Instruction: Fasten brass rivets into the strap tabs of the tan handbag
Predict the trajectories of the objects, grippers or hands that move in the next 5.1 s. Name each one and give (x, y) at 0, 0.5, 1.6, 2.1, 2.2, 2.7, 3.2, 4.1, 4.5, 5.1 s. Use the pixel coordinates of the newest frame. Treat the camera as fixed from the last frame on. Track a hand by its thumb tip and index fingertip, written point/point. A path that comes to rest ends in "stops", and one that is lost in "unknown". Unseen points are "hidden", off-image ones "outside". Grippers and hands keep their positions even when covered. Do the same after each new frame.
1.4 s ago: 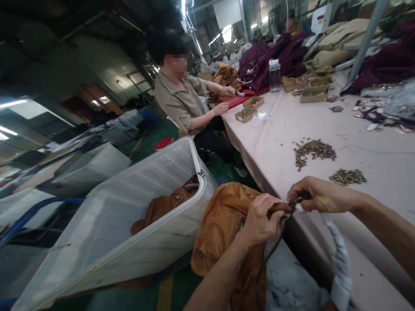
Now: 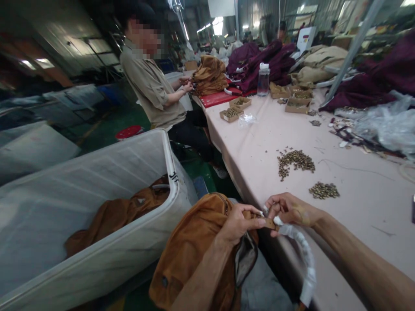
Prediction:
tan handbag: (198, 246) (196, 244) (199, 256) (196, 257) (196, 258) (196, 259) (194, 260) (196, 260) (190, 264) (195, 257)
brass rivet post: hidden hidden (284, 187) (262, 218) (265, 218) (263, 218) (263, 220) (266, 217) hidden hidden
left hand: (267, 225)/(263, 218) (265, 224)/(263, 221) (261, 223)/(262, 219) (264, 216)/(261, 216) (262, 217)/(260, 217) (261, 220)/(260, 214) (261, 222)/(260, 215) (263, 221)/(260, 215) (263, 228)/(266, 244) (268, 226)/(267, 227)
right hand: (279, 224)/(267, 211) (283, 182)/(284, 181) (285, 189)/(286, 187) (270, 220)/(267, 221) (271, 221)/(266, 220) (269, 221)/(264, 222) (270, 224)/(264, 224) (270, 223)/(270, 219) (281, 220)/(277, 214) (316, 196)/(314, 193)

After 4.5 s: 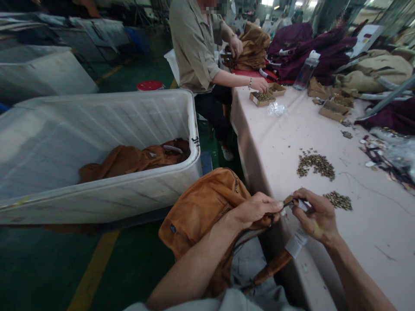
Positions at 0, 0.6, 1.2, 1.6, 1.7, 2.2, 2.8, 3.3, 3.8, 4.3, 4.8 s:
tan handbag: (204, 216) (210, 211) (204, 203) (205, 195) (206, 197) (208, 203) (209, 216) (215, 217) (213, 218) (215, 214) (214, 214)
brass rivet cap: hidden hidden hidden hidden hidden hidden (291, 205) (299, 212) (298, 211) (297, 210) hidden
left hand: (287, 206)/(280, 221) (286, 207)/(281, 208) (275, 214)/(271, 204) (277, 214)/(271, 208) unknown
right hand: (297, 206)/(295, 200) (334, 197)/(330, 195) (323, 206)/(320, 205) (320, 210)/(319, 209) unknown

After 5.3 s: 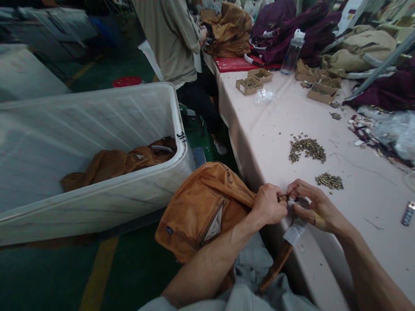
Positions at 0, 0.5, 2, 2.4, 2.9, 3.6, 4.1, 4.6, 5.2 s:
tan handbag: (204, 213) (206, 212) (204, 223) (205, 222) (213, 218) (232, 261) (235, 246) (234, 232) (228, 233)
left hand: (285, 205)/(286, 205) (287, 206)/(291, 203) (251, 212)/(248, 184) (268, 192)/(263, 184) (178, 64)/(168, 89) (191, 191)/(191, 178) (277, 213)/(270, 205) (279, 207)/(272, 202) (258, 198)/(257, 193)
right hand: (294, 205)/(294, 205) (293, 202)/(297, 198) (302, 197)/(297, 187) (301, 197)/(296, 182) (272, 223)/(269, 213) (294, 224)/(295, 234) (286, 216)/(285, 214) (288, 203)/(284, 212) (284, 199)/(280, 208)

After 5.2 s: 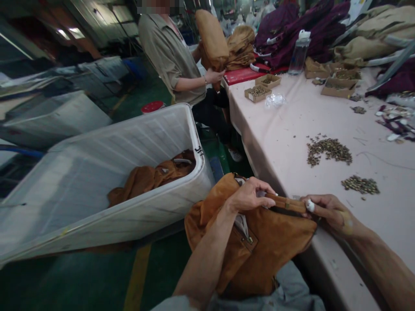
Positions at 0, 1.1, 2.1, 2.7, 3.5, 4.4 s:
tan handbag: (250, 242) (246, 239) (229, 224) (231, 187) (216, 190) (274, 205)
brass rivet post: hidden hidden hidden (298, 161) (299, 170) hidden
left hand: (278, 206)/(276, 200) (271, 188)/(269, 185) (286, 213)/(282, 212) (285, 200)/(280, 199) (271, 189)/(270, 197) (301, 145)/(291, 150)
right hand: (305, 206)/(302, 215) (303, 214)/(295, 208) (302, 161)/(306, 167) (297, 163)/(301, 165) (303, 173)/(303, 173) (332, 215)/(303, 203)

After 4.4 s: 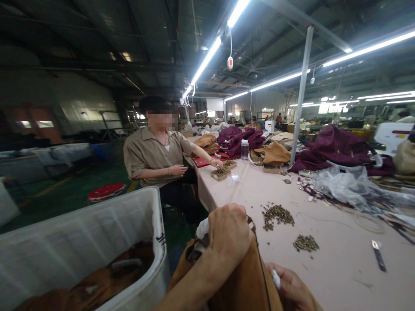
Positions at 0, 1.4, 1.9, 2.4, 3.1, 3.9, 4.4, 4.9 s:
tan handbag: (237, 276) outside (254, 297) (261, 257) outside outside outside outside
brass rivet post: hidden (256, 266) hidden hidden (262, 266) (267, 268) hidden hidden
left hand: (243, 220)/(240, 224) (255, 267)/(255, 266) unknown
right hand: (276, 273)/(263, 272) (265, 274)/(258, 264) (261, 241)/(257, 242) (266, 254)/(261, 252) (269, 272)/(264, 269) (273, 270)/(274, 276) (275, 269)/(276, 266) (276, 273)/(269, 268)

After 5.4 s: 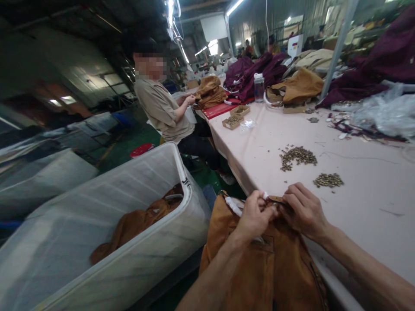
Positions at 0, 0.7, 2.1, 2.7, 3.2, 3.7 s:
tan handbag: (266, 259) (251, 247) (250, 268) (251, 265) stops
left hand: (277, 209)/(271, 203) (279, 206)/(276, 209) (284, 218)/(285, 217) (287, 217)/(288, 218) (285, 222)/(287, 221) (281, 222)/(282, 214)
right hand: (282, 204)/(284, 209) (337, 189)/(339, 192) (291, 211)/(286, 214) (289, 211)/(290, 215) (288, 217)/(283, 215) (287, 219)/(286, 219)

